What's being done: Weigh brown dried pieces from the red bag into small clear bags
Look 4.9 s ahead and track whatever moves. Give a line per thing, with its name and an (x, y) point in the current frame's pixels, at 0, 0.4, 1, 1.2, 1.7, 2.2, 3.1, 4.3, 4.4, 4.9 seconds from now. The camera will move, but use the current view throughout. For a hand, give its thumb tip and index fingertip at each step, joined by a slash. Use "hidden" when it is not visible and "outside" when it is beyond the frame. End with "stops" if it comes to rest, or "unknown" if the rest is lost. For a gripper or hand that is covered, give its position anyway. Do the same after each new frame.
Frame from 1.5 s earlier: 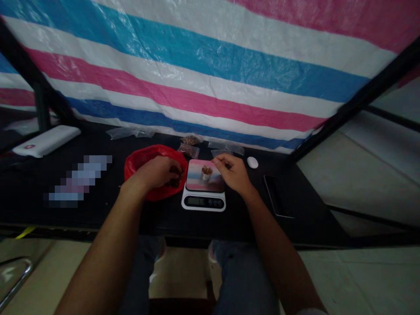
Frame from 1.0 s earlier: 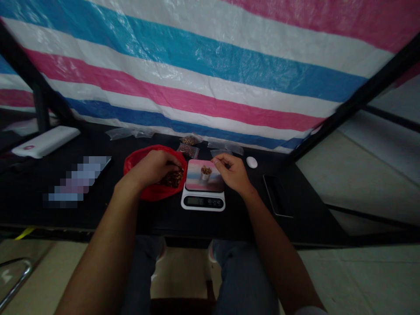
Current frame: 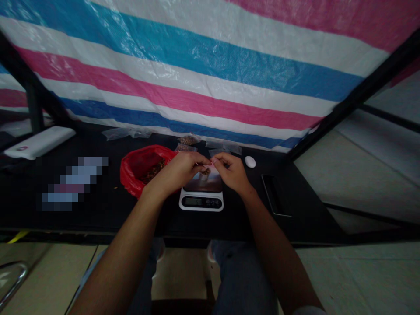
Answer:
pinch of brown dried pieces: hidden hidden hidden hidden (171, 175) (176, 166) (204, 168) (208, 165) (209, 163) (210, 155)
left hand: (207, 168)/(213, 169) (208, 166)/(213, 167) (201, 158)/(202, 158) (174, 174)/(180, 173) (167, 177)/(173, 178) (174, 169)/(178, 169) (208, 169)/(214, 170) (210, 167)/(212, 164) (211, 164)/(211, 161) (215, 154)/(213, 150)
right hand: (212, 159)/(210, 164) (213, 159)/(210, 164) (213, 158)/(210, 163) (212, 159)/(210, 164) (212, 159)/(209, 164) (212, 159)/(210, 164) (212, 159)/(211, 164) (209, 163)/(207, 167) (209, 162)/(208, 166) (206, 160)/(210, 153)

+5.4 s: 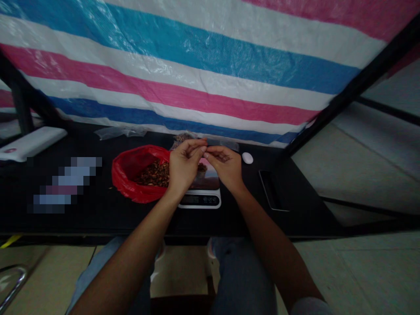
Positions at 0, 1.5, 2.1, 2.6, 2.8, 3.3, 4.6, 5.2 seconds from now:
small clear zip bag: (213, 150) (213, 150) (213, 150) (213, 150) (213, 150) (213, 150) (217, 150) (189, 151)
pinch of brown dried pieces: (205, 151) (202, 164) (201, 167) hidden hidden hidden hidden hidden
left hand: (207, 147)/(205, 144) (202, 160)/(208, 153) (195, 162)/(197, 162) (190, 183)/(195, 187) (196, 167)/(198, 169) (197, 158)/(201, 161) (185, 151)/(188, 152) (196, 167)/(193, 137)
right hand: (203, 153)/(205, 150) (204, 164)/(202, 163) (206, 162)/(203, 163) (207, 161)/(203, 162) (207, 160)/(204, 161) (219, 148)/(216, 147) (226, 158)/(226, 152) (192, 157)/(193, 151)

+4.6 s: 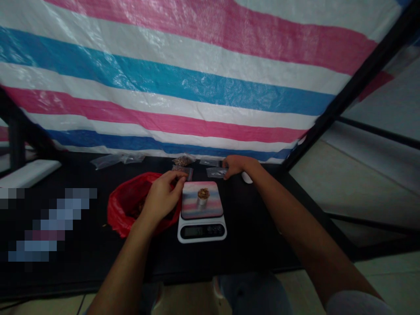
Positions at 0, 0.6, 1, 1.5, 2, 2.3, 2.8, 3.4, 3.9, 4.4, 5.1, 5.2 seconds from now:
small clear plastic cup: (203, 198) (203, 198) (203, 198) (203, 197) (206, 194) (207, 182) (206, 173) (203, 190) (200, 202) stops
small clear zip bag: (217, 172) (191, 180) (185, 188) (189, 196) (195, 195) (194, 190) (192, 184) (184, 189) (206, 158) (203, 165) (198, 174) (198, 174)
left hand: (186, 178)/(188, 177) (199, 196)/(193, 164) (194, 192)/(191, 182) (196, 203)/(192, 193) (202, 201)/(202, 187) (206, 195)/(204, 179) (203, 185)/(203, 169) (184, 171)/(186, 159) (149, 173)/(154, 171) (146, 183)/(148, 183) (129, 167)/(140, 159) (143, 185)/(155, 180)
right hand: (226, 179)/(225, 173) (193, 185)/(194, 177) (208, 182)/(206, 170) (203, 204)/(201, 191) (207, 201)/(197, 188) (211, 189)/(201, 182) (209, 178)/(199, 164) (198, 179)/(192, 167) (205, 155)/(204, 157) (177, 190)/(180, 188) (157, 207)/(153, 201) (160, 212)/(157, 202)

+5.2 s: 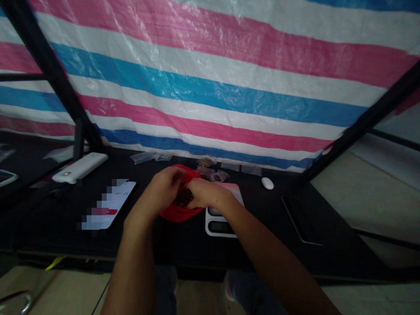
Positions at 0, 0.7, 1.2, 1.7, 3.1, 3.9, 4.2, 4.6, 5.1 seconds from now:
pinch of brown dried pieces: hidden hidden hidden hidden hidden hidden hidden (188, 196) (223, 190)
left hand: (178, 180)/(187, 176) (181, 201)/(186, 197) (194, 201)/(198, 202) (192, 197)/(197, 199) (188, 206)/(196, 201) (188, 200)/(191, 198) (189, 202)/(194, 200) (188, 196)/(192, 196) (225, 193)/(228, 190)
right hand: (189, 206)/(186, 196) (195, 188)/(189, 190) (225, 188)/(220, 185) (226, 192)/(221, 188) (243, 217)/(245, 215) (243, 208)/(253, 216) (242, 188)/(247, 194) (239, 179)/(243, 185) (243, 175)/(245, 182)

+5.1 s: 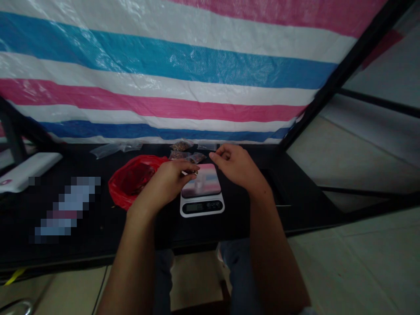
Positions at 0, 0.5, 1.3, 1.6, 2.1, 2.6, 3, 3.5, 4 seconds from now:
pinch of brown dried pieces: (195, 172) (199, 181) (199, 181) (199, 181) (199, 181) hidden hidden hidden hidden
pinch of brown dried pieces: hidden hidden hidden hidden hidden (161, 181) (165, 181) (196, 171) (199, 174)
left hand: (195, 175)/(200, 172) (195, 175)/(201, 170) (182, 168)/(188, 170) (149, 193)/(158, 188) (155, 195)/(160, 191) (153, 188)/(158, 188) (156, 190)/(161, 184) (168, 193)/(175, 191) (170, 193)/(177, 191)
right hand: (210, 154)/(215, 161) (210, 156)/(212, 162) (200, 158)/(198, 164) (167, 178)/(156, 181) (164, 188)/(159, 184) (166, 183)/(163, 185) (166, 185)/(164, 186) (195, 175)/(192, 176) (200, 180)/(200, 182)

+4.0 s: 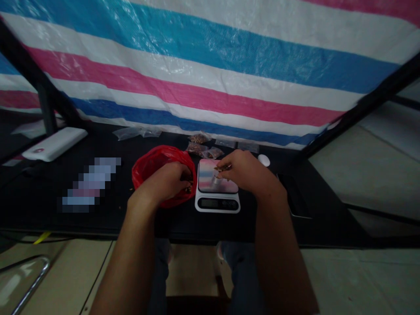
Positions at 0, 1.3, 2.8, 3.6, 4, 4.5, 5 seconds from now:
pinch of brown dried pieces: hidden hidden (191, 180) (198, 168) (216, 170) (216, 172) (218, 173)
left hand: (186, 184)/(193, 183) (190, 183)/(195, 183) (186, 182)/(192, 184) (195, 171)/(199, 172) (214, 170)/(218, 171) (214, 171)/(219, 173) (222, 172)/(229, 166)
right hand: (220, 176)/(219, 178) (214, 165)/(213, 166) (233, 188)/(230, 190) (225, 188)/(226, 187) (228, 185)/(225, 188) (227, 171)/(222, 173) (229, 163)/(224, 166)

